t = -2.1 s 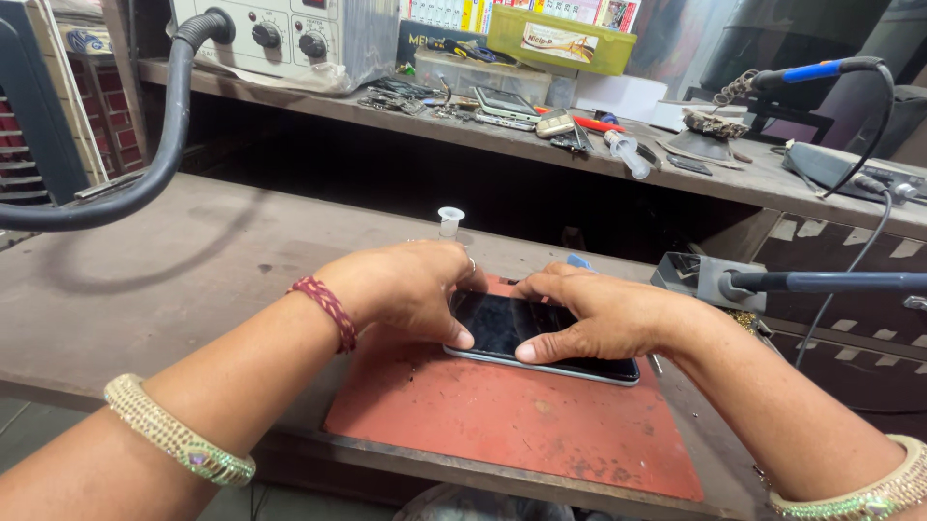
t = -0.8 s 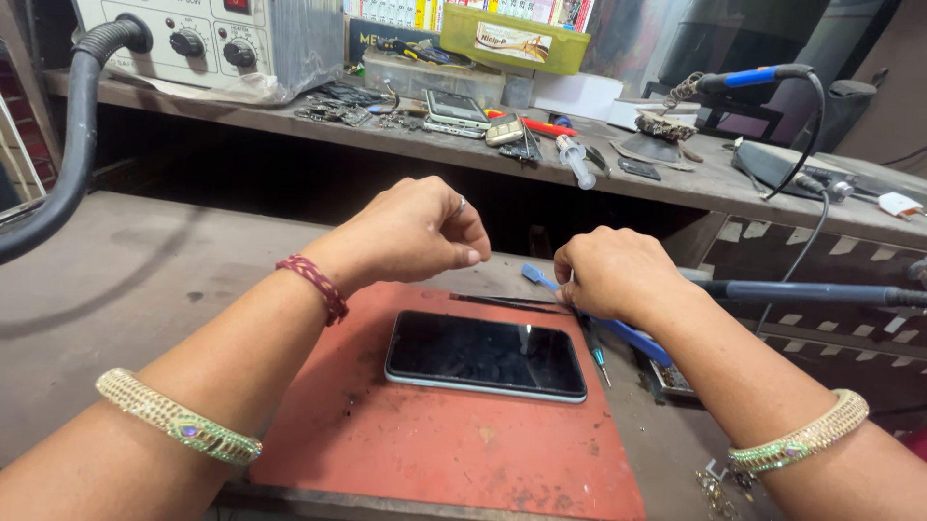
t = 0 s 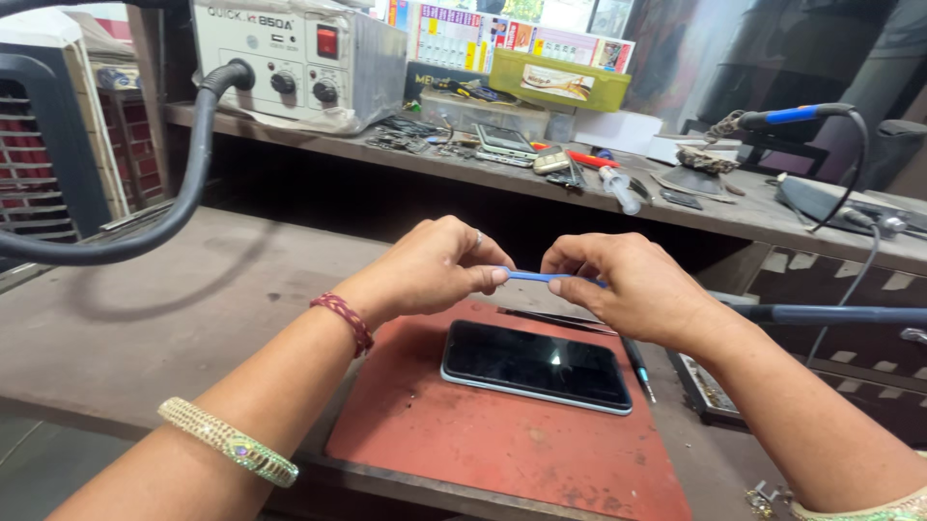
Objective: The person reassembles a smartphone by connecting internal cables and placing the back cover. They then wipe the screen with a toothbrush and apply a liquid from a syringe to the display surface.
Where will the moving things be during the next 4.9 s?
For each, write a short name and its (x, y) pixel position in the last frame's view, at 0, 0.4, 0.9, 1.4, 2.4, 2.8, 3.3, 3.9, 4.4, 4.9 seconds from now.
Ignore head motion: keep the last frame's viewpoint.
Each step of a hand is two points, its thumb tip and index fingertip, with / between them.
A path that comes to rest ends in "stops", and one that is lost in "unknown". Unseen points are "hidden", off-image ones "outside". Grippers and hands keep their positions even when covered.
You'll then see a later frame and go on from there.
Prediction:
blue toothbrush: (579, 281) (535, 325) (532, 326) (523, 341) (534, 319) (526, 337) (521, 337) (510, 340) (559, 321) (569, 332)
left hand: (503, 279)/(508, 266) (444, 378)/(465, 318) (445, 389)/(470, 313) (444, 388)/(469, 314) (445, 382)/(472, 312) (443, 387)/(468, 298) (435, 390)/(466, 300) (433, 389)/(467, 298) (476, 298)/(494, 266) (553, 142)/(538, 157)
right hand: (551, 290)/(550, 273) (527, 336)/(512, 320) (530, 335)/(498, 319) (520, 353)/(482, 341) (529, 332)/(509, 321) (520, 350)/(491, 343) (515, 350)/(487, 340) (502, 350)/(473, 341) (553, 325)/(546, 305) (599, 168)/(584, 171)

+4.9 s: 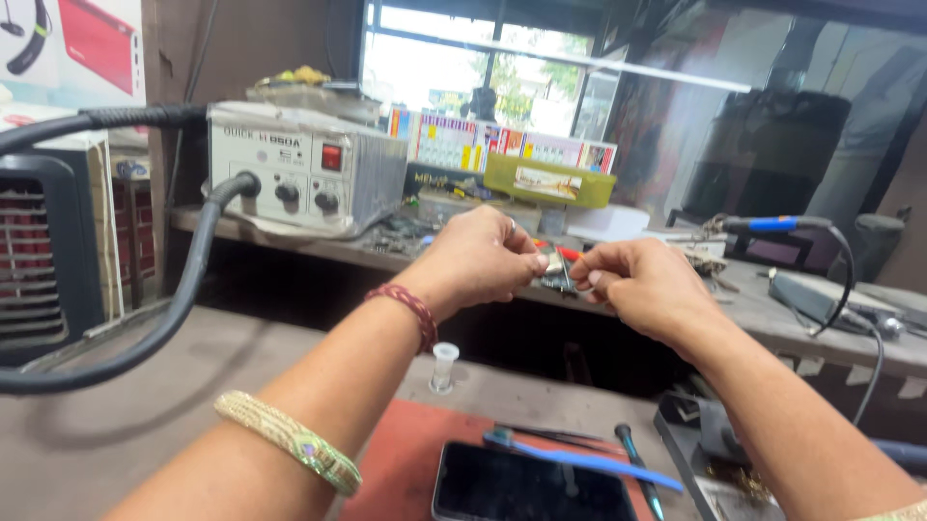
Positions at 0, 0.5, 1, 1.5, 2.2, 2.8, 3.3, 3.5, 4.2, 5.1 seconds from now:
syringe with blue label: (617, 298) (617, 298) (603, 278) (610, 275) (497, 380) (505, 359) (509, 360) (516, 362) (585, 362) (520, 416)
left hand: (545, 262)/(531, 274) (548, 262)/(547, 263) (554, 272)/(549, 279) (567, 292)/(581, 227) (501, 421)/(492, 395) (482, 409)/(482, 396) (482, 386)/(484, 403) (490, 417)/(486, 406) (535, 441)/(526, 416) (503, 426)/(501, 420)
right hand: (593, 281)/(579, 282) (597, 275)/(597, 267) (616, 291)/(603, 274) (638, 275)/(634, 260) (504, 377)/(556, 261) (508, 358)/(570, 241) (516, 363)/(556, 244) (521, 369)/(552, 246) (590, 373)/(582, 244) (552, 434)/(542, 419)

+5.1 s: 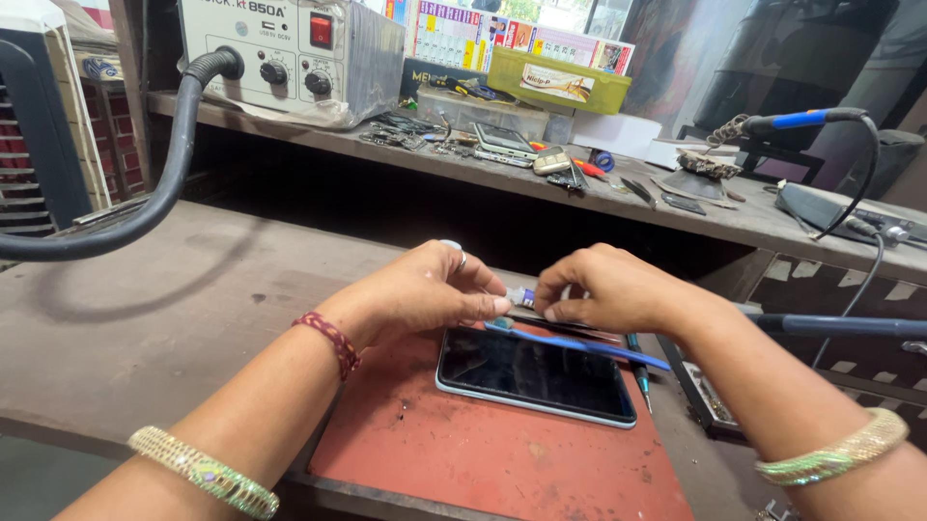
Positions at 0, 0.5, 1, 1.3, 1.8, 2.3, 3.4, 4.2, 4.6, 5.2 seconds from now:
blue toothbrush: (577, 344) (575, 346) (548, 317) (527, 340) (535, 359) (542, 366) (532, 366) (533, 353) (523, 354) (521, 325)
left hand: (503, 307)/(500, 304) (460, 328)/(467, 300) (429, 388)/(459, 307) (432, 392)/(458, 301) (425, 401)/(459, 297) (424, 398)/(458, 295) (425, 392)/(463, 317) (430, 394)/(457, 299) (429, 396)/(457, 298) (434, 396)/(466, 294)
right hand: (550, 318)/(540, 306) (566, 351)/(565, 336) (548, 330)/(547, 305) (524, 352)/(519, 331) (534, 369)/(530, 361) (549, 380)/(535, 364) (540, 382)/(525, 348) (533, 362)/(536, 353) (521, 360)/(524, 356) (521, 331)/(525, 326)

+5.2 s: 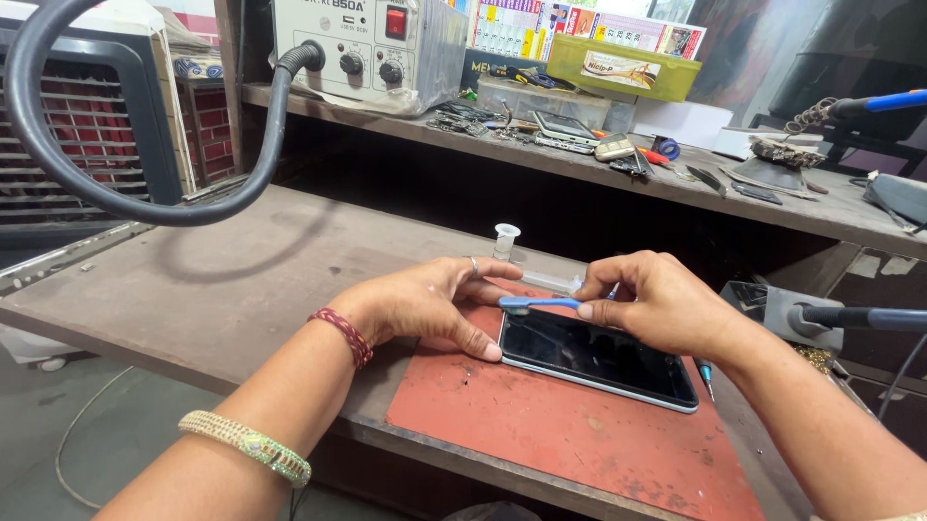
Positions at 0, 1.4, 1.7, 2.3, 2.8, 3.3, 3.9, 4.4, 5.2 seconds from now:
blue toothbrush: (579, 304) (624, 323) (596, 336) (609, 342) (585, 343) (607, 342) (630, 346) (611, 335) (613, 319)
left hand: (497, 361)/(527, 274) (492, 361)/(519, 265) (494, 366)/(524, 272) (494, 365)/(524, 272) (488, 368)/(526, 273) (499, 359)/(524, 288) (522, 370)/(557, 287) (528, 373)/(558, 277) (526, 376)/(550, 262)
right hand: (579, 311)/(583, 307) (628, 332)/(638, 337) (600, 347)/(601, 347) (613, 356)/(605, 350) (588, 359)/(583, 350) (610, 356)/(607, 351) (627, 358)/(629, 354) (611, 349)/(610, 343) (613, 329)/(612, 321)

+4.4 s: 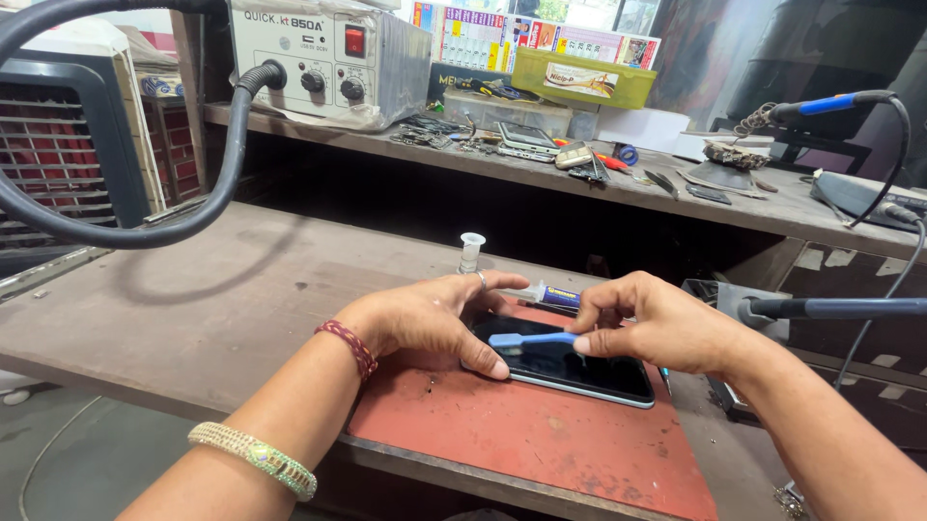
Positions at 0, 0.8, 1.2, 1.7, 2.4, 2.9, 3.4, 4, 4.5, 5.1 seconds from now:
blue toothbrush: (577, 339) (578, 323) (594, 336) (591, 326) (612, 330) (610, 326) (612, 349) (605, 355) stops
left hand: (497, 380)/(524, 286) (496, 383)/(516, 272) (493, 378)/(516, 274) (492, 378)/(517, 277) (505, 379)/(528, 279) (523, 388)/(542, 275) stops
right hand: (577, 353)/(576, 346) (578, 333)/(578, 326) (593, 350)/(593, 347) (588, 336)/(587, 331) (611, 339)/(619, 339) (608, 334)/(613, 333) (610, 360)/(608, 356) (619, 365)/(611, 364) (621, 363)/(624, 366) (621, 370)/(620, 368)

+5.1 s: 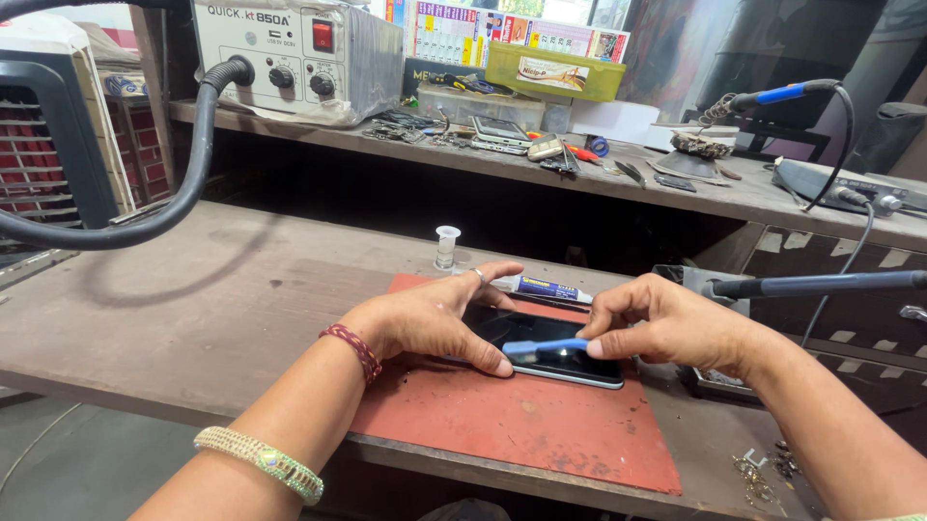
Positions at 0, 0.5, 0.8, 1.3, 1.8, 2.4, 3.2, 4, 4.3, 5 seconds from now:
blue toothbrush: (587, 344) (608, 353) (602, 318) (609, 315) (607, 319) (637, 350) (671, 352) (651, 321) (598, 312) (654, 332)
left hand: (501, 378)/(518, 268) (503, 374)/(521, 267) (520, 370)/(537, 262) (525, 375)/(535, 258) (523, 375)/(533, 258) (524, 374)/(533, 258) (537, 375)/(559, 266) (542, 371)/(544, 242) (540, 376)/(527, 238) (538, 374)/(537, 243)
right hand: (599, 354)/(598, 352) (614, 359)/(619, 362) (599, 329)/(599, 326) (615, 323)/(617, 322) (611, 331)/(610, 331) (643, 363)/(643, 364) (675, 365)/(678, 367) (653, 329)/(657, 333) (601, 322)/(608, 319) (657, 340)/(657, 345)

